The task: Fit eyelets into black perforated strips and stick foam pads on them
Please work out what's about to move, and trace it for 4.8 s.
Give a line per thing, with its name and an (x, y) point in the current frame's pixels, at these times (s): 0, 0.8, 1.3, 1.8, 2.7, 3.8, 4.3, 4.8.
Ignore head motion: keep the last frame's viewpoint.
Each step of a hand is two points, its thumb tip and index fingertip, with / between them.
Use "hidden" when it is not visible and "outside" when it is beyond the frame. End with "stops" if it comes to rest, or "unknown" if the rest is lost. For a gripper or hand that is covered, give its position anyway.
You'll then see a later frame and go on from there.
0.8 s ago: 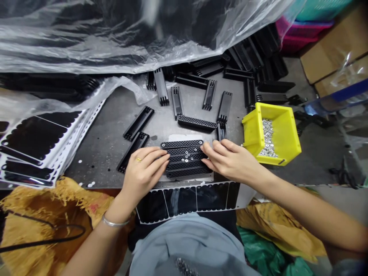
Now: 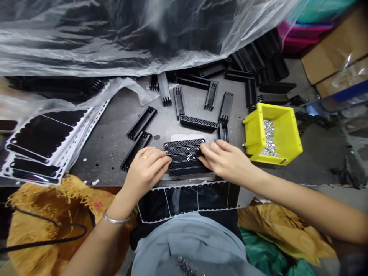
left hand: (168, 162)/(172, 161) (167, 162)/(173, 160) (168, 167)/(172, 162) (165, 167)/(173, 161) (163, 165)/(172, 160) (182, 159)/(187, 158) (166, 169)/(172, 167) (166, 174)/(176, 169)
right hand: (201, 158)/(201, 153) (211, 159)/(206, 156) (204, 166)/(203, 156) (196, 159)/(196, 157) (191, 162)/(196, 160) (207, 169)/(204, 164) (175, 174)/(172, 173) (182, 178)/(170, 171)

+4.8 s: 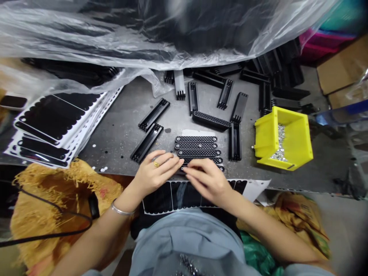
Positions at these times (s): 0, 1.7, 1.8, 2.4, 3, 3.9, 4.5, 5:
white sheet of black foam pads: (198, 195) (191, 188) (190, 190) (191, 199) (192, 195) (200, 194) stops
left hand: (175, 167)/(188, 162) (237, 183)/(243, 176) (238, 184)/(243, 178) (240, 191)/(240, 195) (238, 185)/(238, 183) (179, 167)/(179, 171) (182, 172)/(182, 174) (214, 191)/(227, 186)
right hand: (193, 172)/(183, 164) (246, 196)/(238, 191) (265, 200)/(254, 191) (248, 199)/(252, 194) (295, 205)/(300, 205) (195, 178)/(191, 171) (242, 172)/(238, 166) (238, 196)/(235, 194)

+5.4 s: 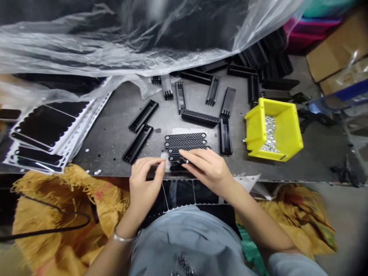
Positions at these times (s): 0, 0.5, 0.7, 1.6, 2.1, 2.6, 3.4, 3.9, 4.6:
white sheet of black foam pads: (193, 192) (193, 192) (193, 192) (193, 192) (191, 192) (195, 193) (189, 189) (189, 189) (197, 203)
black foam pad: hidden hidden hidden hidden (211, 183) (218, 169) (182, 150) (186, 149) (189, 150)
black foam pad: hidden hidden hidden hidden hidden hidden hidden (224, 183) (229, 202)
left hand: (168, 166)/(171, 165) (168, 157)/(169, 160) (167, 157)/(169, 159) (169, 156)/(168, 162) (199, 193)/(208, 189) (188, 186)/(195, 184) (166, 150)/(166, 155) (165, 149)/(165, 154) (195, 197)/(199, 185)
right hand: (189, 165)/(181, 158) (177, 163)/(174, 162) (178, 163)/(175, 163) (206, 156)/(202, 156) (215, 185)/(208, 177) (214, 170)/(209, 160) (187, 153)/(183, 149) (205, 150)/(201, 148) (233, 194)/(230, 189)

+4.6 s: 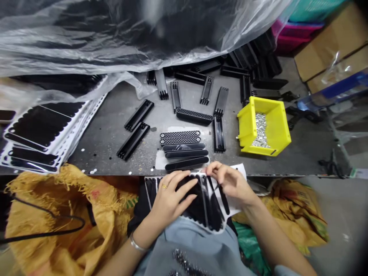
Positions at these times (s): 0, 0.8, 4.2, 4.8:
white sheet of black foam pads: (193, 199) (192, 192) hidden hidden
black foam pad: (223, 195) (226, 150) hidden hidden
left hand: (191, 193)/(194, 181) (169, 183)/(187, 174) unknown
right hand: (226, 188)/(223, 183) (217, 148)/(213, 133) unknown

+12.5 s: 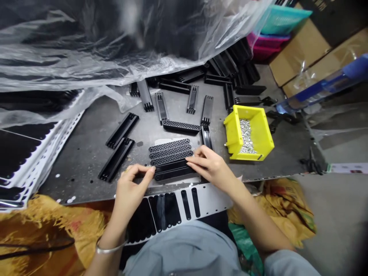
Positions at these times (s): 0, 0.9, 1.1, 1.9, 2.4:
black foam pad: hidden (178, 161) (165, 164) (169, 160) (172, 160)
left hand: (152, 171)/(150, 175) (174, 191)/(181, 185) (145, 168)/(149, 168) (152, 162)/(150, 168) (161, 181)/(164, 180)
right hand: (195, 165)/(188, 162) (181, 163)/(170, 153) (159, 169)/(156, 168) (186, 157)/(179, 156) (191, 182)/(184, 176)

